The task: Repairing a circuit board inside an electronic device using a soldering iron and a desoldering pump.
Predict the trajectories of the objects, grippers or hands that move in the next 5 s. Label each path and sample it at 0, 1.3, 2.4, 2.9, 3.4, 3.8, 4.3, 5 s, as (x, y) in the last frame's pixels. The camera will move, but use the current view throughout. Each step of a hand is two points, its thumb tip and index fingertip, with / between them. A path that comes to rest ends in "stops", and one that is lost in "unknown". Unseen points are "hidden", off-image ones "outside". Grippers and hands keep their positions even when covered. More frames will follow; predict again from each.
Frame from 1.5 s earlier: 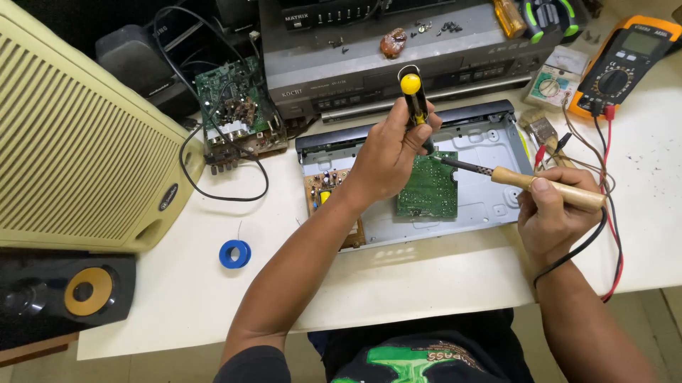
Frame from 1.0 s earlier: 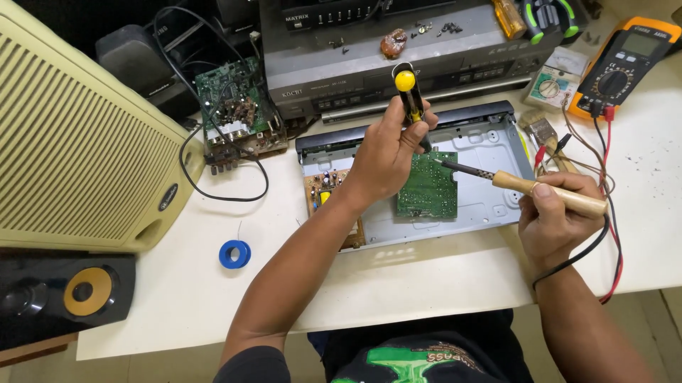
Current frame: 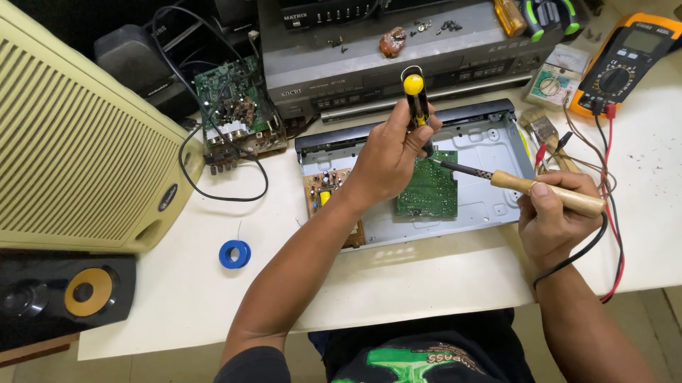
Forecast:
black and yellow desoldering pump: (420, 113) (427, 116) (362, 80) (372, 83) (415, 106) (427, 113) (415, 110) (345, 80)
left hand: (429, 126)/(433, 116) (433, 131)/(438, 121) (379, 98)/(361, 49) (386, 92)/(376, 42) (427, 118)/(425, 113) (435, 132)/(424, 130) (426, 121)/(433, 108) (359, 94)/(364, 68)

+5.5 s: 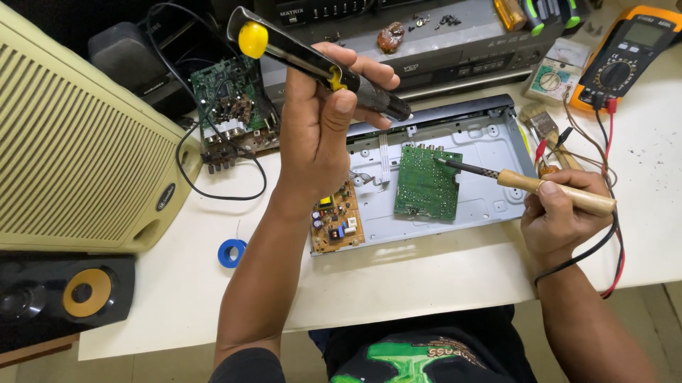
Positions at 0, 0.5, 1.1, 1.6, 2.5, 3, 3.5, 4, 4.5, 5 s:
wooden-handled soldering iron: (525, 183) (536, 182) (535, 184) (541, 182) (533, 184) (531, 185) (526, 185) (522, 186) (519, 191) (518, 192)
black and yellow desoldering pump: (330, 74) (224, 104) (278, 215) (277, 202) stops
blue solder wire spool: (231, 253) (231, 253) (231, 253) (235, 255) (399, 168) (421, 167) (416, 155) (421, 163) stops
left hand: (346, 90)/(352, 62) (247, 130)/(250, 77) (290, 212)/(260, 184) (248, 267)/(224, 239) (408, 167)/(400, 164) (420, 167)/(416, 162) (416, 156)/(410, 152) (420, 161)/(416, 158) stops
right hand: (547, 185)/(547, 183) (564, 188)/(562, 185) (561, 188)/(561, 185) (570, 187)/(569, 184) (555, 187)/(556, 185) (552, 185)/(553, 181) (545, 185)/(548, 182) (541, 193)/(545, 184) (535, 204)/(540, 186) (534, 205)/(540, 187)

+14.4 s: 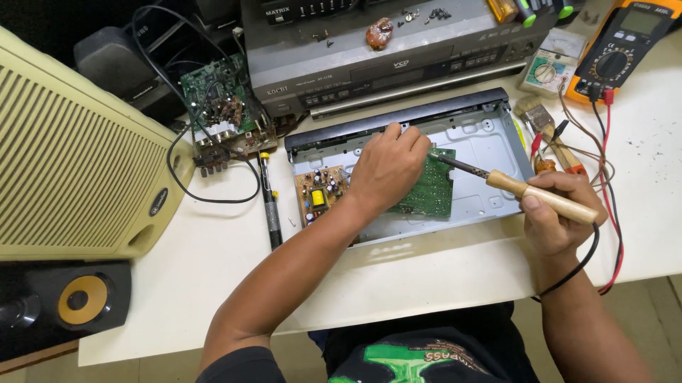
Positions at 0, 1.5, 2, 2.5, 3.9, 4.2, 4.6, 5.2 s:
wooden-handled soldering iron: (513, 186) (527, 184) (529, 193) (526, 194) (511, 194) stops
blue solder wire spool: hidden hidden (416, 158) hidden (207, 233) (213, 233) stops
left hand: (410, 143)/(414, 154) (404, 142)/(412, 147) (413, 159)/(408, 148) (428, 146)/(418, 141) (216, 225)/(216, 224) (222, 224)/(220, 223) (227, 226)/(225, 224) (228, 225)/(225, 224)
right hand: (531, 196)/(538, 183) (548, 196)/(553, 182) (550, 206)/(555, 192) (543, 206)/(550, 193) (528, 205)/(537, 192) stops

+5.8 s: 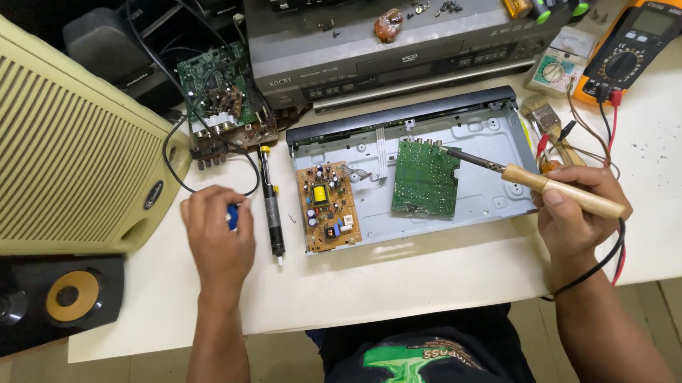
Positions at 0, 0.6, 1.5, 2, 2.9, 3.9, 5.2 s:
left hand: (242, 200)/(241, 201) (391, 141)/(398, 137) (404, 134)/(411, 141) (409, 137)/(413, 143) (407, 137)/(413, 144) stops

